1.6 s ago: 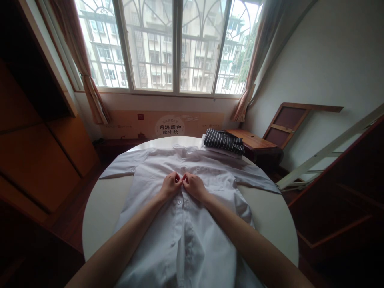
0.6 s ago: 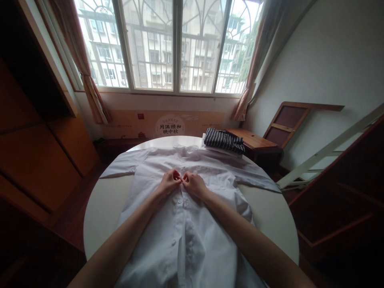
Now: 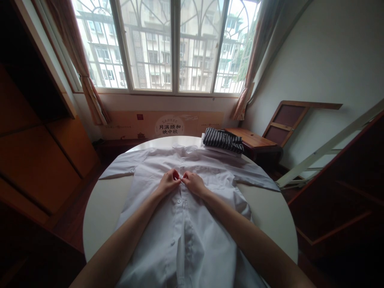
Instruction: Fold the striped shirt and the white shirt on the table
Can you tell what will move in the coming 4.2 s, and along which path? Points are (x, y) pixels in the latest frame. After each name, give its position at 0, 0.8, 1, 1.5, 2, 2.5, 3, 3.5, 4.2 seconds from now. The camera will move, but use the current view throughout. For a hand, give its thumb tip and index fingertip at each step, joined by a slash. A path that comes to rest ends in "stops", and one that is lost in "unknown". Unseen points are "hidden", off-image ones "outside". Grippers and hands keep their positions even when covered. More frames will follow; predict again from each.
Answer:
left hand: (179, 180)/(178, 179) (179, 178)/(181, 176) (179, 178)/(183, 177) (178, 178)/(183, 176) (179, 179)/(186, 176) (179, 179)/(186, 176) (179, 181)/(185, 181) (181, 177)/(186, 172) (181, 175)/(186, 172)
right hand: (182, 178)/(183, 179) (183, 177)/(183, 178) (185, 175)/(184, 176) (184, 179)/(182, 178) (184, 179)/(184, 179) (184, 179)/(184, 178) (180, 182)/(182, 179) (180, 215)/(179, 216) (208, 284)/(196, 279)

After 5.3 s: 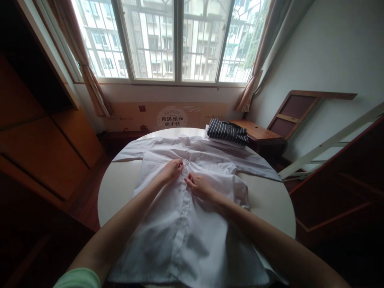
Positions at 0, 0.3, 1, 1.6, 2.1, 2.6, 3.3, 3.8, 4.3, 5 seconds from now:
left hand: (181, 166)/(182, 168) (186, 187)/(185, 184) (184, 179)/(186, 180) (185, 180)/(185, 182) (185, 179)/(185, 182) (185, 180)/(186, 182) (184, 180)/(186, 183) (185, 179)/(187, 178) (187, 181)/(186, 182) (185, 180)/(185, 181)
right hand: (185, 180)/(187, 183) (193, 184)/(193, 177) (189, 180)/(189, 182) stops

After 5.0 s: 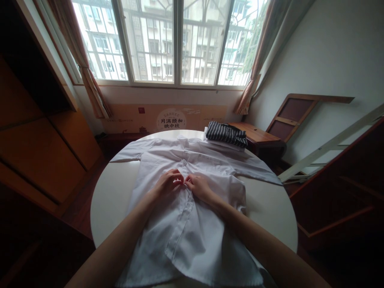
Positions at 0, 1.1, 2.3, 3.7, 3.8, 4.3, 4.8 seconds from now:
left hand: (183, 184)/(183, 185) (181, 183)/(181, 186) (183, 183)/(183, 187) (182, 180)/(181, 183) (182, 181)/(182, 183) (186, 193)/(180, 195) (182, 225)/(185, 218)
right hand: (186, 182)/(185, 184) (186, 183)/(184, 183) (187, 184)/(186, 183) (182, 193)/(180, 194) (179, 199)/(182, 204) (197, 213)/(196, 211) (204, 214)/(190, 208)

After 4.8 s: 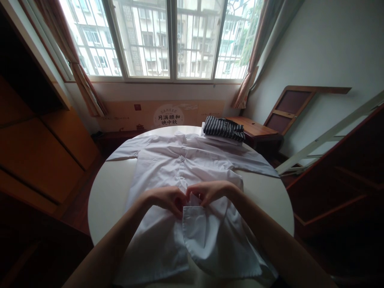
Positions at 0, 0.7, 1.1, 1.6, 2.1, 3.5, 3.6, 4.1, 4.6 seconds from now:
left hand: (181, 220)/(183, 214) (185, 184)/(180, 182) (185, 189)/(182, 187) (187, 197)/(181, 195) (183, 206)/(182, 200) (188, 197)/(184, 197) stops
right hand: (203, 209)/(189, 203) (195, 199)/(191, 188) (196, 202)/(205, 195) (187, 195)/(194, 193) (190, 196)/(193, 197) (187, 193)/(188, 194) (187, 193)/(188, 194) stops

